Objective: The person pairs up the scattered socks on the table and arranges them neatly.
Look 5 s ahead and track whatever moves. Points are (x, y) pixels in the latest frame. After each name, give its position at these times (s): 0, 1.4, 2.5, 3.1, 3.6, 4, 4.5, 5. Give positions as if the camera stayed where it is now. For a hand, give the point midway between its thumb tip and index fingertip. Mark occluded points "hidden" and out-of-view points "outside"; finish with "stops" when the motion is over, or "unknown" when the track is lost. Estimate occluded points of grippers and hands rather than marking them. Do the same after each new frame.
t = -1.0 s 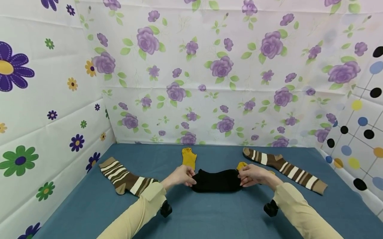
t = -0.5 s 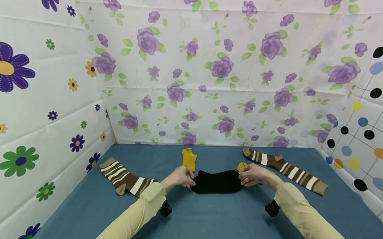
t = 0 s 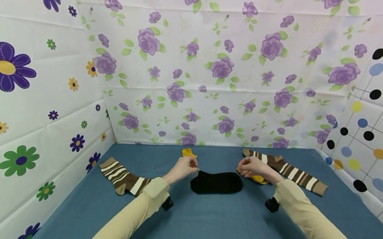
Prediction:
black ankle socks: (217, 183) (217, 183) (217, 182) (217, 176) (217, 172) (217, 169) (216, 165) (217, 163)
left hand: (196, 168) (207, 188) (206, 186) (207, 180) (208, 176) (208, 173) stops
right hand: (235, 166) (220, 186) (221, 186) (221, 180) (220, 176) (219, 173) (219, 169) (220, 167)

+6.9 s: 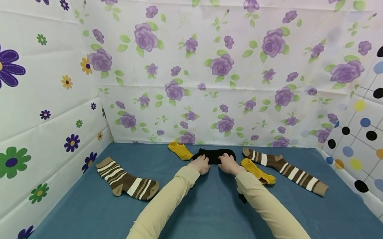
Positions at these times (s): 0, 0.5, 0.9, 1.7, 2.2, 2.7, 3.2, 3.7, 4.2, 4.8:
left hand: (207, 161) (206, 162) (206, 161) (215, 162) (223, 168) (229, 170) (236, 174) (243, 180) (245, 175) (248, 176)
right hand: (216, 160) (216, 161) (221, 161) (240, 160) (252, 164) (260, 170) (258, 174) (250, 160) (245, 158) (244, 160)

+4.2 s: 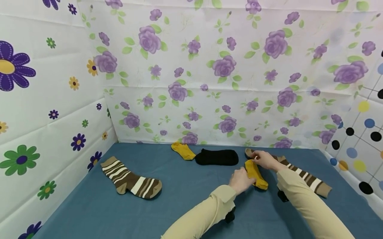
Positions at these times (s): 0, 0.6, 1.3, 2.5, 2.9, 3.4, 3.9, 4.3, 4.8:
yellow ankle sock: (255, 175) (256, 176) (258, 177) (254, 173) (248, 172) (243, 170) (238, 168) (231, 166) (223, 166)
left hand: (247, 175) (250, 177) (251, 181) (243, 172) (237, 170) (231, 167) (225, 164) (219, 161) (211, 160)
right hand: (247, 158) (247, 161) (250, 160) (254, 159) (252, 161) (249, 161) (247, 161) (243, 160) (235, 163)

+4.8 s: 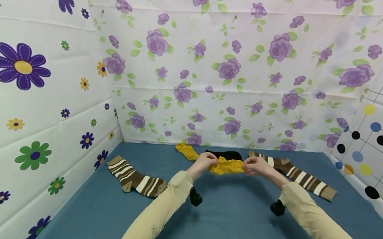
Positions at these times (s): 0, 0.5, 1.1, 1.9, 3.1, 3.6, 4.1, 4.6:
yellow ankle sock: (227, 167) (221, 168) (221, 174) (221, 180) (209, 176) stops
left hand: (215, 161) (209, 163) (208, 170) (209, 176) (193, 161) (185, 157) stops
right hand: (239, 165) (235, 168) (234, 176) (235, 182) (229, 169) (214, 165) (200, 162) (195, 159)

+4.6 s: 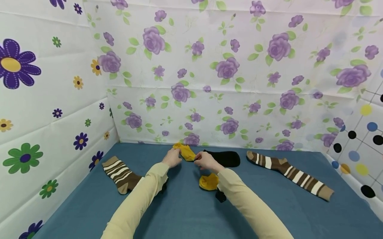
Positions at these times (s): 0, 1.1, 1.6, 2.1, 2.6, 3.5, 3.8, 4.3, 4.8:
yellow ankle sock: (186, 153) (185, 151) (185, 153) (185, 159) (184, 160) (185, 161) (184, 161) (183, 164) (182, 164)
left hand: (180, 156) (181, 155) (181, 157) (181, 161) (176, 153) (177, 151) (177, 153) (172, 154) (170, 158)
right hand: (192, 159) (187, 156) (185, 161) (185, 165) stops

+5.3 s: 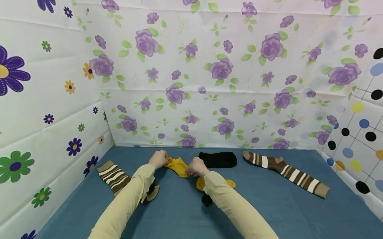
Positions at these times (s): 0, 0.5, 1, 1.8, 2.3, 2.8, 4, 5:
yellow ankle sock: (178, 167) (178, 166) (181, 164) (185, 162) (190, 161) (194, 161) (203, 164) (212, 171)
left hand: (165, 160) (165, 160) (166, 158) (171, 157) (175, 156) (179, 156) (188, 160) (195, 167)
right hand: (185, 170) (188, 165) (191, 161) (196, 158) (200, 156) (204, 156) (212, 158) (220, 163)

